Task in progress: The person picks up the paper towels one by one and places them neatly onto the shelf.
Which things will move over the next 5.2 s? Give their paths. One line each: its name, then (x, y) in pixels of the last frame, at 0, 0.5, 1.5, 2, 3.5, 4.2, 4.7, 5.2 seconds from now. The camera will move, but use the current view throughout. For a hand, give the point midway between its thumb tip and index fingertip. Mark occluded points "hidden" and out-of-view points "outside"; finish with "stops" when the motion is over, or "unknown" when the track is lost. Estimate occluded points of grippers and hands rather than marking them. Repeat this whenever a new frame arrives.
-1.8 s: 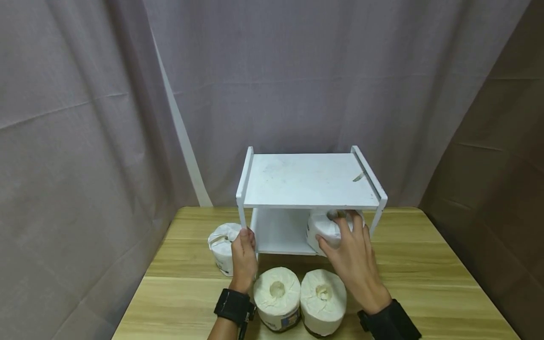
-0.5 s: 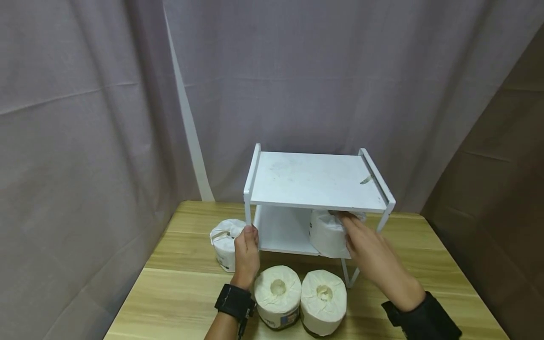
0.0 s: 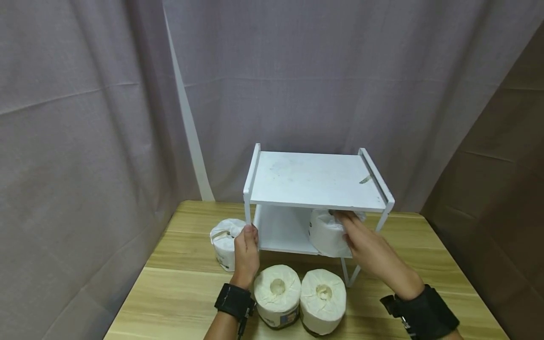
right hand: (348, 222) (349, 222) (339, 219) (347, 229) (348, 220) (345, 220) (342, 216) (337, 214)

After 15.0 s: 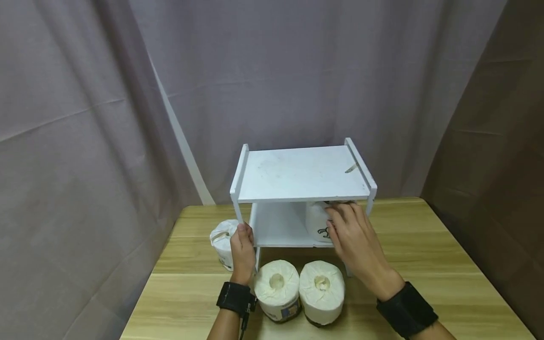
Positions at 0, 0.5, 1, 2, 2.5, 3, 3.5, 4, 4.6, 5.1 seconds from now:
cream-wrapped paper roll with yellow label: (321, 293) (321, 293) (321, 293) (321, 292) (321, 291) (326, 293) (329, 292) (331, 285) (333, 275) (336, 268)
right hand: (337, 215) (331, 235) (324, 277) (318, 293) (319, 293) (325, 293) (327, 289) (332, 281) (335, 272) (337, 263)

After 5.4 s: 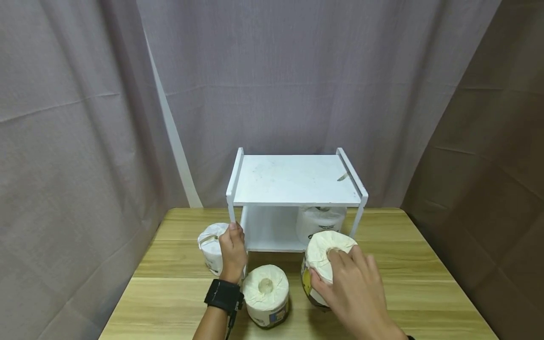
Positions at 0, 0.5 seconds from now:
cream-wrapped paper roll with yellow label: (329, 267) (332, 256)

